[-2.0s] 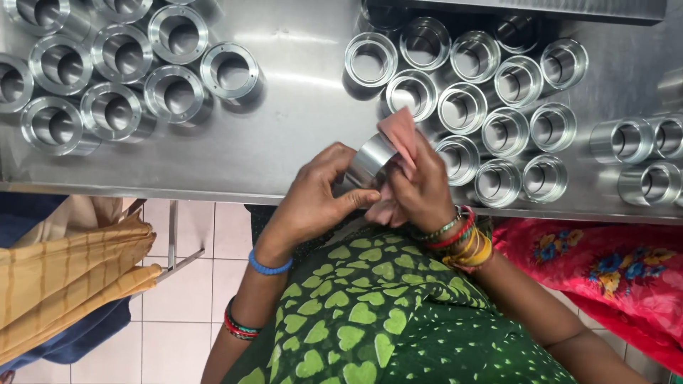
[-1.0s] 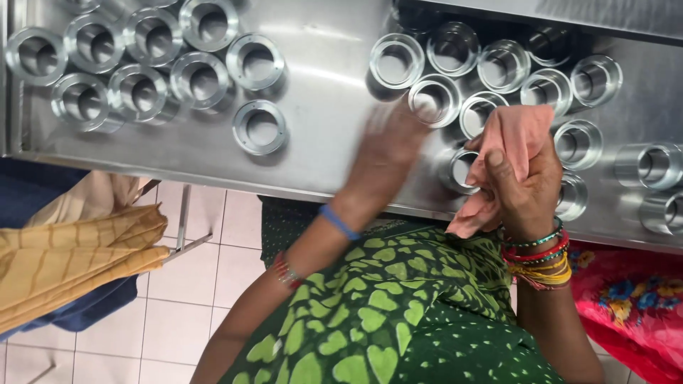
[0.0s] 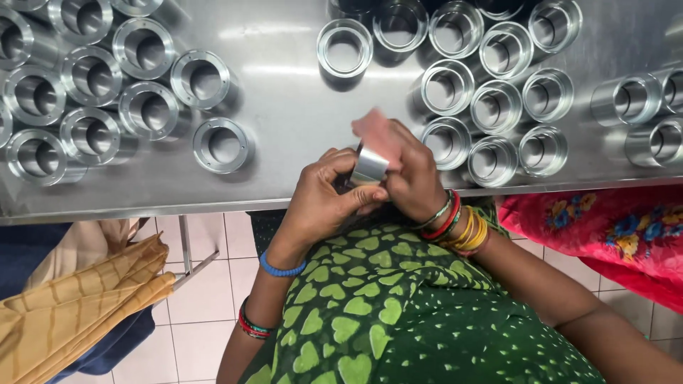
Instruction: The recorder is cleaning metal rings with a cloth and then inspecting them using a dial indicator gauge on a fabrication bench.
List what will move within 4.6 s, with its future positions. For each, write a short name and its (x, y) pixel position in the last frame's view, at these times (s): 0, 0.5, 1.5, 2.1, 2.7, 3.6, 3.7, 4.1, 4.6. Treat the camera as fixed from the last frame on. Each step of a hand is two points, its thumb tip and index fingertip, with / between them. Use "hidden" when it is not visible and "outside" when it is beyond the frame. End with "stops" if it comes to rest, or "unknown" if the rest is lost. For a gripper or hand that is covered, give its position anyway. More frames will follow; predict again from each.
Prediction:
pink cloth: (378, 137) (395, 145) (372, 147) (400, 122) (411, 147) (447, 134) (445, 126) (394, 192) (403, 165)
steel ring: (369, 165) (351, 143) (263, 84) stops
steel ring: (345, 48) (345, 48) (355, 147) (394, 154) (363, 138) (270, 149) stops
steel ring: outside outside outside outside outside (337, 54) (335, 90) (386, 150) (389, 139)
left hand: (385, 196)/(379, 176) (352, 158)/(334, 94) (374, 162)/(369, 145) (401, 195)/(395, 174) (348, 148)/(335, 97) (344, 87)/(342, 68) (353, 123)/(344, 101) (385, 193)/(384, 167) (393, 185)/(386, 164)
right hand: (358, 171)/(362, 131) (378, 174)/(380, 125) (387, 154)/(371, 138) (390, 159)/(381, 118) (386, 174)/(397, 119) (433, 143)/(433, 118) (432, 131)/(443, 97) (377, 150)/(362, 126) (400, 151)/(382, 115)

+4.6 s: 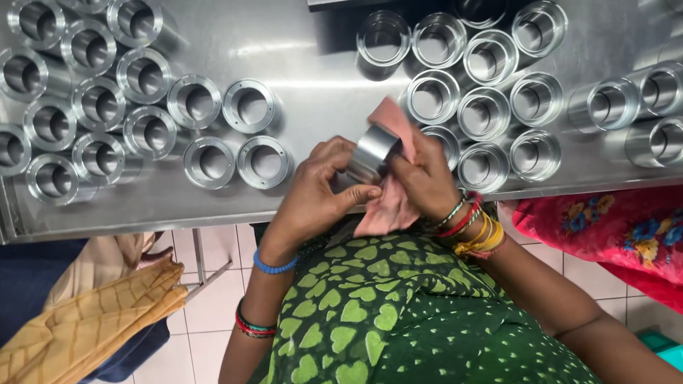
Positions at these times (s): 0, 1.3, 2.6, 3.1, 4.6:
pink cloth: (393, 176) (451, 136) (392, 159) (427, 148) (538, 139)
steel ring: (263, 162) (263, 162) (263, 162) (245, 175) hidden
steel ring: (374, 153) (292, 116) (292, 116) (290, 116) hidden
steel ring: (383, 39) (364, 108) (345, 157) (320, 164) hidden
steel ring: (439, 149) (439, 149) (439, 149) hidden (419, 156)
left hand: (381, 197)/(373, 177) (373, 140)/(369, 121) (346, 166)/(331, 116) (310, 158)/(300, 124) (404, 183)/(409, 179)
right hand: (389, 163)/(369, 129) (434, 143)/(436, 114) (381, 183)/(384, 139) (413, 156)/(414, 129) (526, 143)/(521, 122)

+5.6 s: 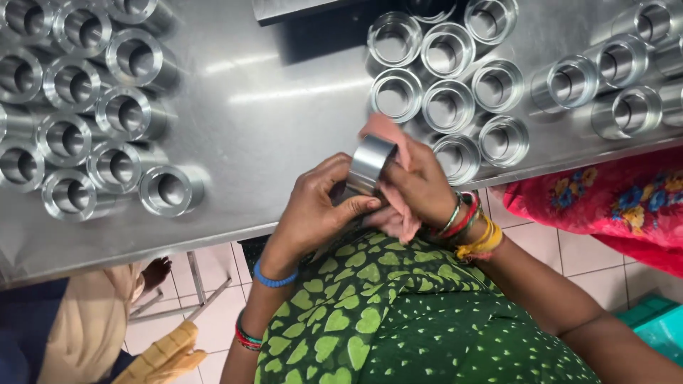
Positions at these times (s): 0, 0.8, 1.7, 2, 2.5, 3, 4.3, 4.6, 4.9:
pink cloth: (393, 160) (478, 131) (380, 146) (394, 171) (395, 162) (475, 130) (380, 162) (386, 148) (392, 177)
steel ring: (370, 164) (281, 112) (267, 113) stops
steel ring: (396, 95) (396, 95) (371, 175) (378, 163) (352, 156) (292, 153) (269, 168) stops
steel ring: (455, 160) (455, 160) (455, 160) (455, 160) (455, 160) hidden (368, 199) (365, 183) (371, 198)
left hand: (378, 206)/(372, 182) (292, 123)/(302, 93) (381, 202)/(379, 185) (385, 205)/(382, 185) (346, 168)/(326, 120) (296, 166)/(306, 131) (361, 227)/(359, 206) (232, 196)/(226, 186) (245, 194)/(229, 177)
right hand: (381, 161)/(368, 136) (456, 139)/(467, 110) (387, 173)/(364, 138) (380, 165)/(362, 146) (372, 193)/(377, 139) (454, 136)/(457, 114) (367, 194)/(365, 164) (371, 162)/(369, 149) (379, 187)/(383, 156)

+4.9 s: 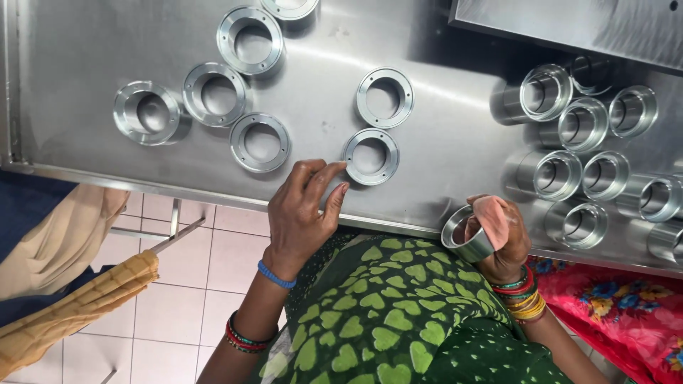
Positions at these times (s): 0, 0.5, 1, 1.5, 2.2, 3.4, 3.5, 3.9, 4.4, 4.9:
steel ring: (384, 98) (384, 98) (384, 98) (384, 98) (384, 98) (384, 98) (384, 98) (379, 106) (392, 110) (391, 111)
steel ring: (468, 234) (463, 226) (460, 225) (458, 226) (457, 225) (460, 226) (459, 226) (459, 231) stops
left hand: (348, 186)/(342, 164) (383, 189)/(373, 142) (386, 186)/(377, 147) (390, 190)/(374, 141) (380, 131)/(360, 100) (405, 194)/(355, 99) (404, 185)/(344, 94) (406, 134)/(358, 77) (405, 142)/(385, 78) (411, 142)/(380, 79)
right hand: (470, 221)/(491, 197) (466, 211)/(485, 192) (462, 211)/(485, 191) (456, 218)/(483, 191) (453, 221)/(480, 193) (460, 218)/(486, 190) (467, 224)/(488, 190) (473, 229)/(489, 195) (472, 235)/(491, 195) (475, 235)/(490, 197)

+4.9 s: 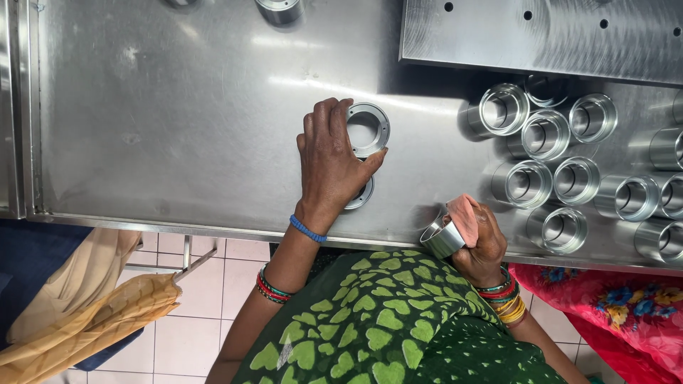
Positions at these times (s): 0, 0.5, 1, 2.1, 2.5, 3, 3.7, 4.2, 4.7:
pink cloth: (463, 219) (465, 219) (465, 223) (464, 228) (460, 229) (453, 207) (457, 219) (481, 212) (572, 232)
steel ring: (363, 129) (362, 130) (267, 82) (204, 102) (204, 102) (204, 102) hidden hidden hidden
steel ring: (356, 189) (356, 189) (356, 189) (349, 149) hidden hidden hidden hidden hidden
steel ring: (441, 236) (443, 236) (444, 241) (445, 246) (444, 250) (444, 230) (458, 207) (450, 184) (368, 173)
left hand: (384, 155)/(348, 102) (387, 154)/(347, 105) (326, 136)/(316, 99) (379, 185)/(340, 120) (368, 91)/(346, 37) (450, 246)/(436, 226) (451, 243)/(449, 220) (428, 182)/(422, 148) (359, 160)/(367, 136)
right hand: (458, 236)/(465, 199) (454, 235)/(465, 202) (459, 238)/(468, 201) (460, 239)/(469, 206) (453, 243)/(463, 210) (433, 214)/(450, 186) (460, 202)/(454, 175) (460, 215)/(476, 176) (569, 222)/(574, 204)

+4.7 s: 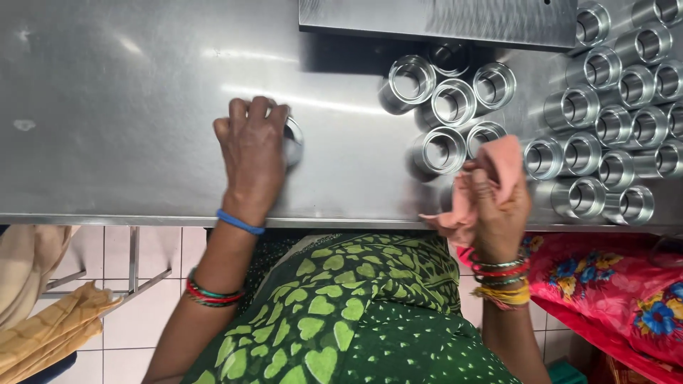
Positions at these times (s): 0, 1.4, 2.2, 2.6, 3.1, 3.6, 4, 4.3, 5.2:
pink cloth: (486, 181) (377, 145) (434, 176) (465, 201) (467, 167) (380, 200) (377, 211) (409, 163) (395, 129)
steel ring: (284, 142) (252, 117) (252, 117) (227, 119) (225, 110) (225, 110) (225, 110) (225, 110) (205, 97)
steel ring: (442, 150) (363, 174) (344, 148) (290, 129) (279, 114) stops
steel ring: (485, 189) (485, 189) (485, 189) (485, 189) (342, 141) (374, 172) (377, 169) (367, 162) (248, 147)
left hand: (278, 133)/(283, 108) (371, 208)/(364, 195) (334, 140)/(329, 101) (277, 126)/(300, 99) (342, 173)/(344, 162) (369, 207)/(371, 187) (377, 205)/(376, 185) (351, 181)/(360, 152) (237, 140)/(243, 112)
right hand: (480, 171)/(485, 155) (373, 175)/(360, 141) (410, 182)/(434, 147) (448, 201)/(469, 181) (455, 164)/(458, 145) (368, 167)/(356, 154) (372, 173)/(357, 150) (385, 183)/(397, 146) (393, 146)/(395, 98)

